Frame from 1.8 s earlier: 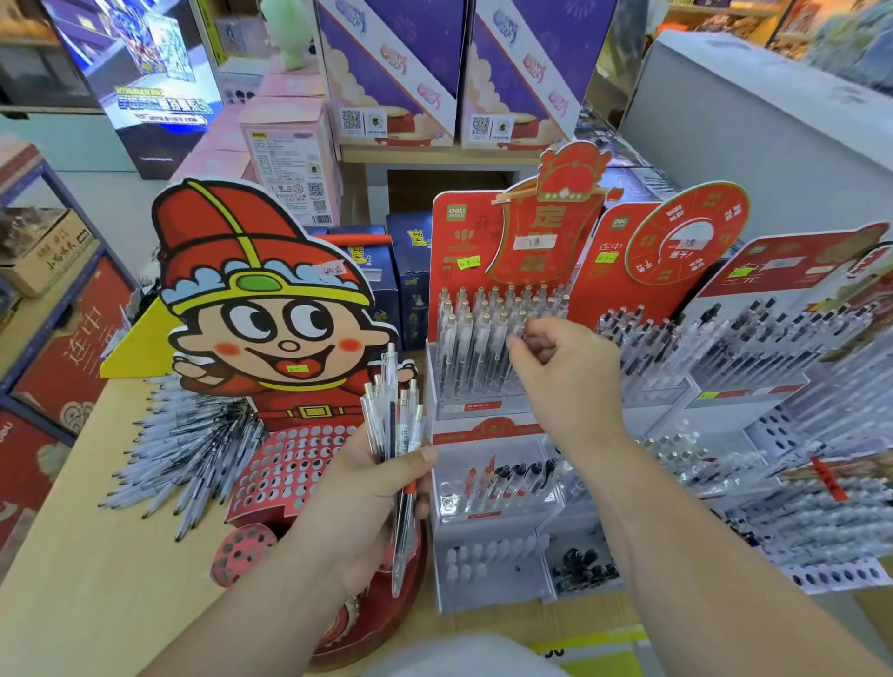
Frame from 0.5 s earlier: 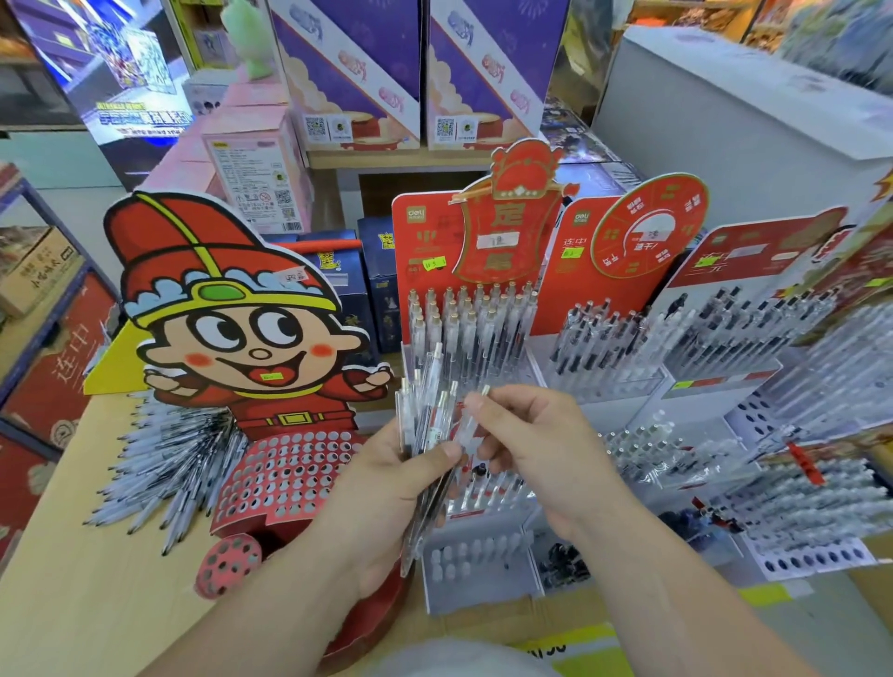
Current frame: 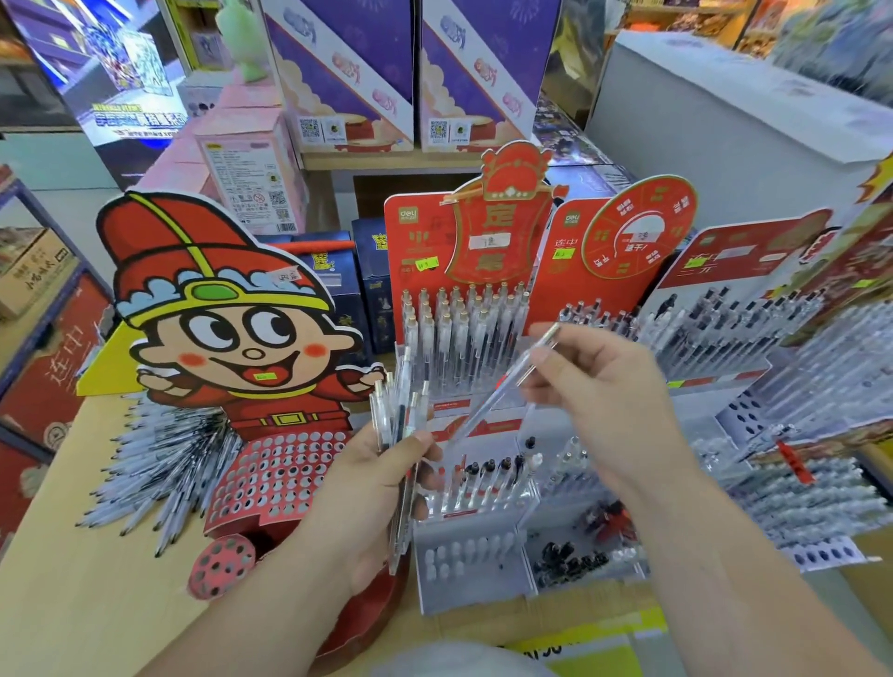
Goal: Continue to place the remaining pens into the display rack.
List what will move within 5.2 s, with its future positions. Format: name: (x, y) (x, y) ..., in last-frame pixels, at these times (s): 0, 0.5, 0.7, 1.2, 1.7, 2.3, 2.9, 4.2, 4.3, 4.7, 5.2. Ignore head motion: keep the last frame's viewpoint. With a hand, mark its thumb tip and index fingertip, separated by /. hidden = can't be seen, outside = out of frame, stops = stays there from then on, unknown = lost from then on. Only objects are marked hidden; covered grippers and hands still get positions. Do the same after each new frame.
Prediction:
bunch of clear pens: (400, 447) (396, 446) (393, 445) (392, 441) (421, 436) (447, 443) (408, 449) (403, 440) (406, 437) (458, 439) (450, 449)
clear gold-topped pen: (500, 388) (516, 338) (499, 338) (489, 349) hidden hidden hidden hidden hidden hidden hidden
clear gold-topped pen: hidden hidden hidden hidden (442, 430) (471, 436) (560, 324) (507, 349) (500, 349) hidden hidden
left hand: (428, 432)/(430, 431) (425, 436)/(425, 435) (420, 435)/(422, 427) (418, 436)/(423, 427) (448, 435)/(453, 439) (474, 439)/(476, 440) (438, 438)/(446, 421) (441, 440)/(452, 422) (443, 437)/(456, 421) (492, 446)/(498, 440) (484, 424)/(480, 447)
right hand: (534, 353)/(525, 332) (529, 314)/(529, 324) (503, 322)/(508, 297) (494, 330)/(501, 318) (454, 385)/(470, 393) (480, 400)/(485, 411) (588, 296)/(585, 298) (512, 324)/(518, 331) (511, 328)/(516, 330) (465, 382)/(486, 392) (503, 382)/(500, 398)

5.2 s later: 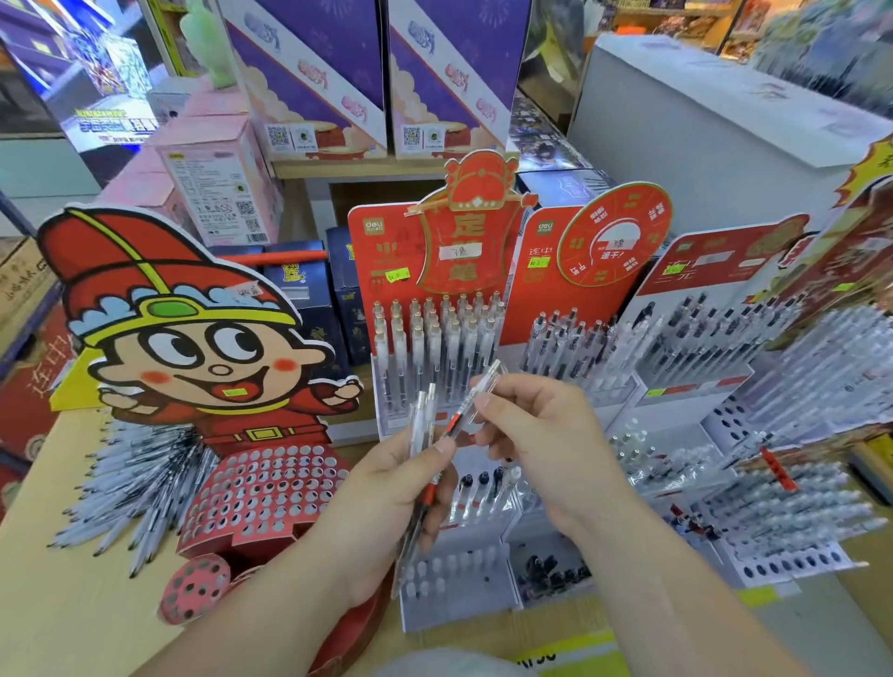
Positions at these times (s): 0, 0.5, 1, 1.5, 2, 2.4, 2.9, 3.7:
bunch of clear pens: (421, 468) (391, 465) (380, 460) (380, 459) (376, 466) (381, 469) (371, 462) (323, 474)
clear gold-topped pen: (460, 416) (549, 328) (502, 348) (494, 351) (493, 353) (494, 356) (492, 352) hidden
clear gold-topped pen: hidden hidden hidden hidden hidden hidden (410, 462) (402, 403)
left hand: (456, 440)/(453, 465) (409, 428)/(428, 426) (393, 436)/(407, 436) (395, 436)/(405, 443) (398, 441)/(403, 446) (400, 445)/(413, 438) (429, 462)/(413, 450) (344, 444)/(367, 456)
right hand: (476, 397)/(472, 413) (569, 315)/(578, 317) (520, 328)/(520, 330) (505, 334)/(511, 329) (502, 343)/(509, 308) (504, 346)/(510, 312) (410, 420)/(432, 432) (438, 366)/(436, 356)

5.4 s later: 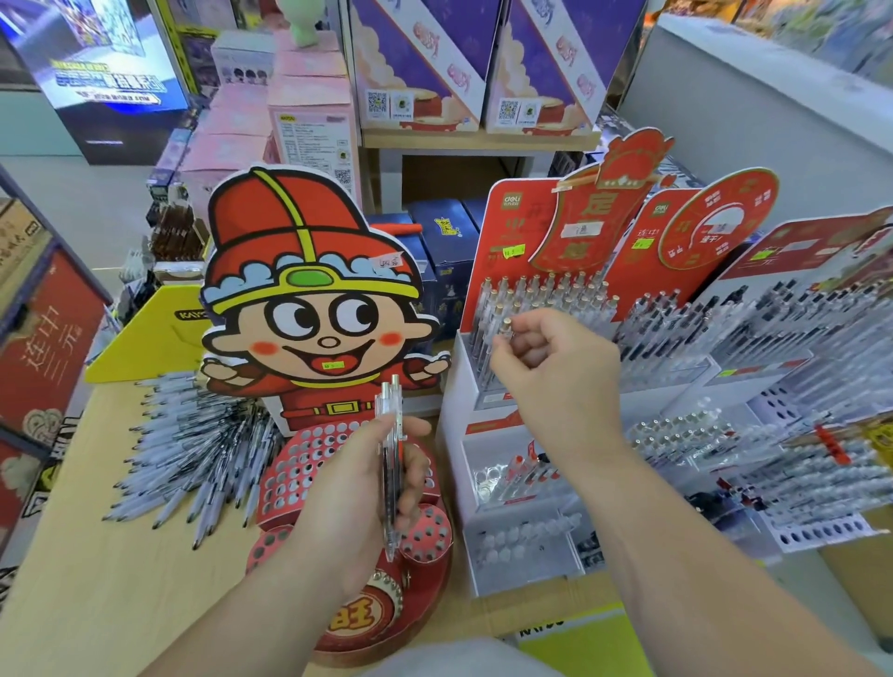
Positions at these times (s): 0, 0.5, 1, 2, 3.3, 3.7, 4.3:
bunch of clear pens: (391, 463) (413, 449) (436, 434) (441, 376) hidden hidden hidden
clear gold-topped pen: hidden hidden (441, 434) (557, 336) hidden hidden hidden
clear gold-topped pen: hidden hidden hidden hidden (487, 386) (544, 383) (577, 336)
right hand: (501, 335)/(503, 325) (498, 334)/(503, 325) (480, 371)/(492, 370) (575, 312)/(580, 313) (529, 356)/(535, 361) (551, 374)/(565, 368) (596, 316)/(610, 305)

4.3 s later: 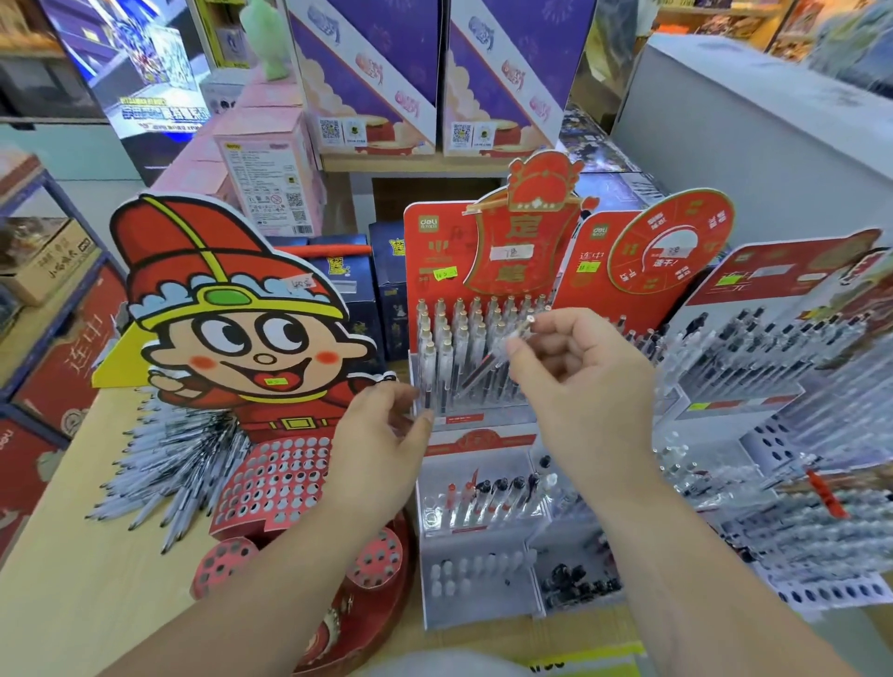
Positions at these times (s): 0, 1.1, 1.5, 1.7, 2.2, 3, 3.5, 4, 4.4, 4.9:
clear gold-topped pen: (491, 362) (458, 379) (459, 377) (461, 374) (444, 384) hidden hidden hidden hidden hidden
left hand: (426, 408)/(416, 388) (424, 413)/(416, 416) (423, 414)/(416, 418) (424, 413)/(417, 416) (421, 419)/(418, 399) (136, 562)/(120, 533) (65, 546)/(60, 521) (76, 509)/(90, 482) (124, 486)/(144, 449) (157, 478)/(173, 455)
right hand: (513, 342)/(525, 330) (462, 364)/(469, 371) (461, 366)/(470, 376) (464, 361)/(473, 373) (461, 373)/(471, 384) (175, 549)/(209, 525) (92, 534)/(124, 519) (110, 523)/(150, 508) (156, 478)/(209, 454) (194, 468)/(255, 465)

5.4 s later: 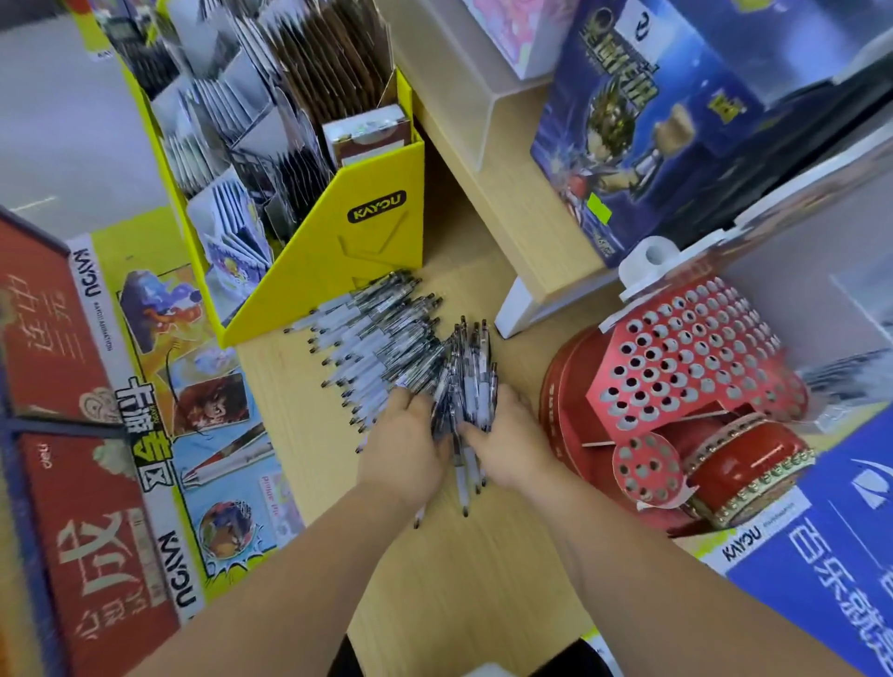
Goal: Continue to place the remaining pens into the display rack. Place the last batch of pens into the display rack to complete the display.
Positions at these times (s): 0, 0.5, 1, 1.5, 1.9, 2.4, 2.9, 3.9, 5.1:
bunch of grey-grip pens: (465, 398) (463, 426) (451, 433) (453, 472) (456, 464) (454, 471) (453, 482) (437, 457) (471, 494)
left hand: (443, 431)/(429, 402) (439, 450)/(426, 443) (439, 489)/(417, 464) (439, 511)/(428, 506) (449, 459)/(436, 476) (446, 467)/(446, 469) (449, 502)/(454, 463) (428, 463)/(429, 450) (480, 485)/(486, 468)
right hand: (460, 421)/(486, 401) (482, 465)/(484, 442) (455, 398)/(498, 380) (467, 487)/(487, 469) (468, 467)/(480, 468) (463, 477)/(455, 463) (467, 476)/(453, 464) (474, 446)/(469, 448) (477, 495)/(474, 500)

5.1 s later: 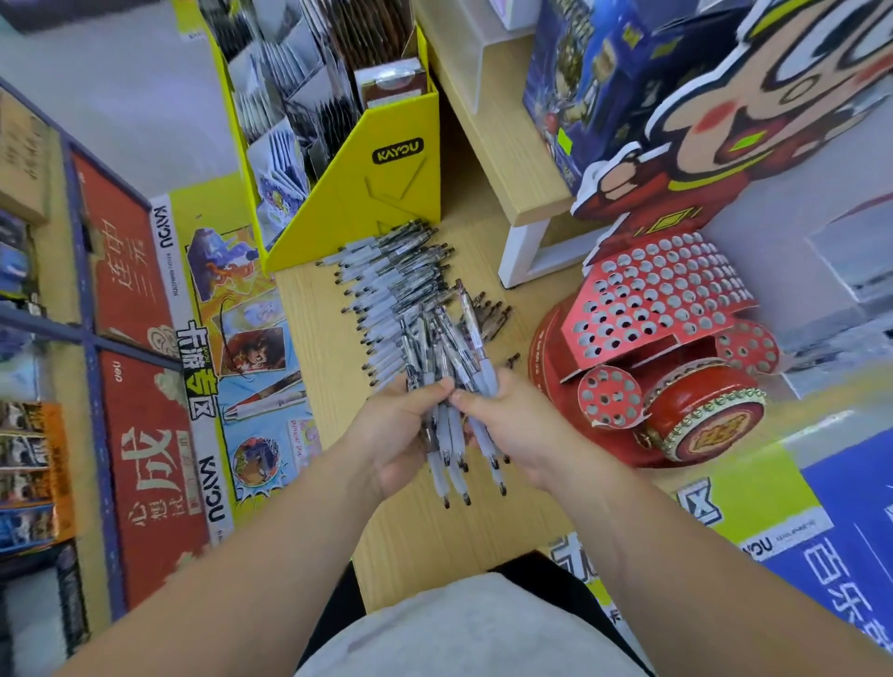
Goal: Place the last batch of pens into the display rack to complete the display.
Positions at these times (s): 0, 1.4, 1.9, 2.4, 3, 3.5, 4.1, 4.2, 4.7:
bunch of grey-grip pens: (449, 398) (476, 422) (640, 400) (699, 432) (641, 434) (579, 419) (555, 422) (553, 424) (557, 428)
grey-grip pen: hidden hidden hidden hidden (655, 382) (734, 349) (675, 356) (667, 354) (644, 368)
left hand: (454, 383)/(464, 377) (485, 395)/(500, 371) (663, 368)/(649, 357) (707, 401)/(704, 395) (682, 401)/(663, 395) (599, 387)/(602, 400) (570, 389)/(577, 388) stops
right hand: (450, 389)/(446, 391) (502, 388)/(482, 383) (672, 367)/(652, 378) (734, 364)/(713, 358) (676, 387)/(667, 416) (713, 372)/(719, 338) (670, 355)/(694, 345) (662, 351)/(688, 346) (633, 358)/(653, 359)

